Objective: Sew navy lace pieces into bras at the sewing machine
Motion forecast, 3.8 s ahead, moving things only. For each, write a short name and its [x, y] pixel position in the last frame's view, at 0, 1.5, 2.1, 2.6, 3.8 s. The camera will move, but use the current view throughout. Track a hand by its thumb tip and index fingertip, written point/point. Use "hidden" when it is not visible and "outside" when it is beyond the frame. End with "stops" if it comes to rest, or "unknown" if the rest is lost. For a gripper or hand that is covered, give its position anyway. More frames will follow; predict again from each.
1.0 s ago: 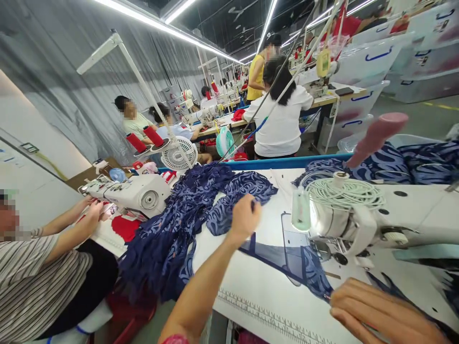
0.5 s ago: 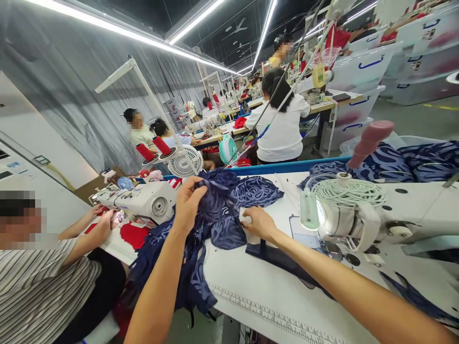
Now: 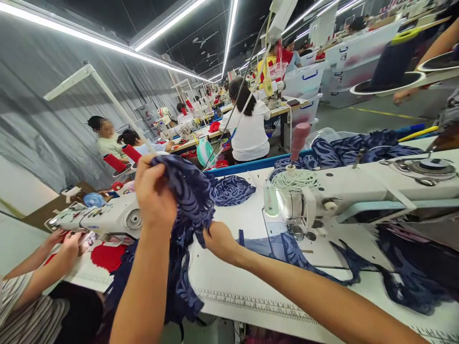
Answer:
navy lace bra cup piece: [188, 194] [274, 293] [272, 294] [273, 293] [246, 272]
partly sewn navy bra with band and one cup: [348, 260] [348, 260] [348, 260] [348, 260] [382, 242]
left hand: [163, 167]/[157, 168] [286, 247]/[280, 245] [291, 251]/[286, 253] [286, 245]/[284, 246] [303, 264]/[299, 239]
right hand: [199, 228]/[203, 229] [300, 276]/[292, 282] [316, 281]/[304, 276] [316, 281]/[305, 275] [315, 248]/[297, 240]

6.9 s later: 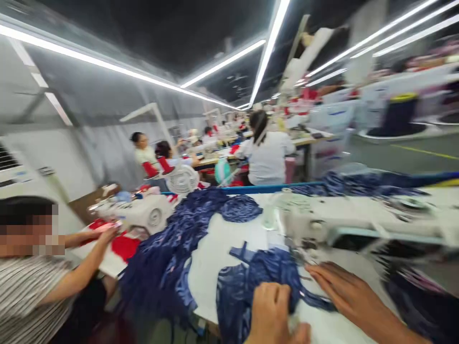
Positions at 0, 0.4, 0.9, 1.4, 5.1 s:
navy lace bra cup piece: [252, 282] [246, 274] [249, 272] [249, 274] [251, 263]
partly sewn navy bra with band and one cup: [405, 296] [409, 303] [408, 304] [411, 306] [301, 275]
left hand: [311, 324]/[300, 295] [274, 271]/[288, 270] [292, 276]/[302, 279] [298, 287]/[305, 281] unknown
right hand: [326, 284]/[312, 280] [318, 309]/[300, 293] [313, 309]/[305, 299] [314, 309]/[308, 301] unknown

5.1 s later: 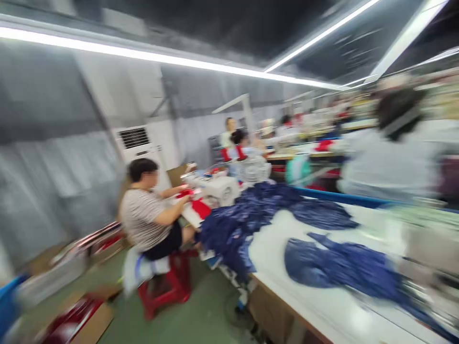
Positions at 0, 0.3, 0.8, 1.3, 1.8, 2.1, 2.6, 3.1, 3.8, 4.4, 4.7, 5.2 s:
navy lace bra cup piece: [330, 265] [330, 265] [324, 261] [325, 259] [323, 263] [321, 261] [324, 260] [326, 262] [327, 261] [325, 262] stops
partly sewn navy bra with band and one cup: [423, 315] [423, 315] outside outside outside outside outside outside outside outside outside outside

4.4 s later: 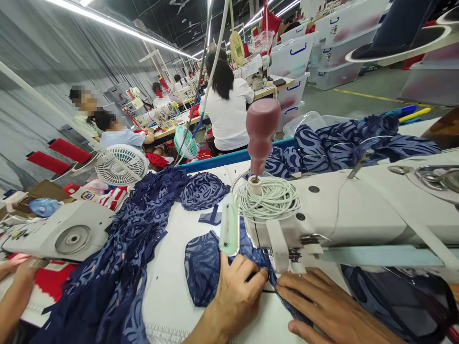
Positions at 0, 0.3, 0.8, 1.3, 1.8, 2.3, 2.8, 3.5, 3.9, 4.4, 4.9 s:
partly sewn navy bra with band and one cup: [380, 298] [371, 299] [375, 303] [374, 303] [371, 300] [355, 275] [281, 294] [268, 311] [269, 304] [267, 311] [261, 316]
left hand: [258, 277]/[269, 273] [255, 277]/[268, 272] [257, 280]/[270, 274] [262, 281]/[275, 273] [261, 268]/[270, 258] [246, 274]/[247, 269] [245, 276]/[254, 280] [257, 266]/[269, 264] [256, 272]/[271, 262] [257, 265]/[263, 272] [256, 264]/[260, 264]
right hand: [289, 326]/[274, 288] [293, 328]/[275, 293] [290, 328]/[277, 300] [291, 325]/[280, 302] [289, 314]/[277, 281] [320, 312]/[308, 281] outside [312, 308]/[271, 289] [316, 313]/[275, 292] [301, 300]/[266, 280] [295, 303]/[267, 287]

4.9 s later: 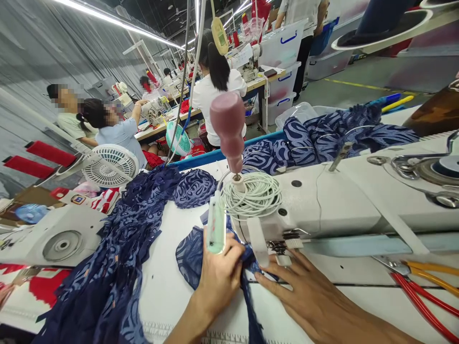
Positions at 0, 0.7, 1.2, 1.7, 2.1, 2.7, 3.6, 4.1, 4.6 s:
navy lace bra cup piece: [196, 256] [203, 263] [202, 258] [203, 252] [205, 255] [203, 251] [214, 255] [211, 250] [203, 250]
partly sewn navy bra with band and one cup: [251, 306] [254, 320] [248, 321] [196, 317] [193, 302] [193, 294] [191, 316] [196, 302] [194, 299]
left hand: [246, 258]/[250, 257] [255, 269]/[262, 261] [250, 261]/[257, 254] [246, 258]/[253, 258] [251, 262]/[258, 254] [248, 261]/[257, 251] [221, 270]/[229, 270] [245, 252]/[246, 249] [238, 250]/[246, 244]
right hand: [283, 291]/[257, 278] [282, 298]/[257, 282] [275, 286]/[258, 268] [273, 281]/[261, 265] [275, 282]/[265, 273] [274, 284]/[260, 262] [267, 247]/[263, 253] [267, 248]/[264, 257] [269, 247]/[265, 257]

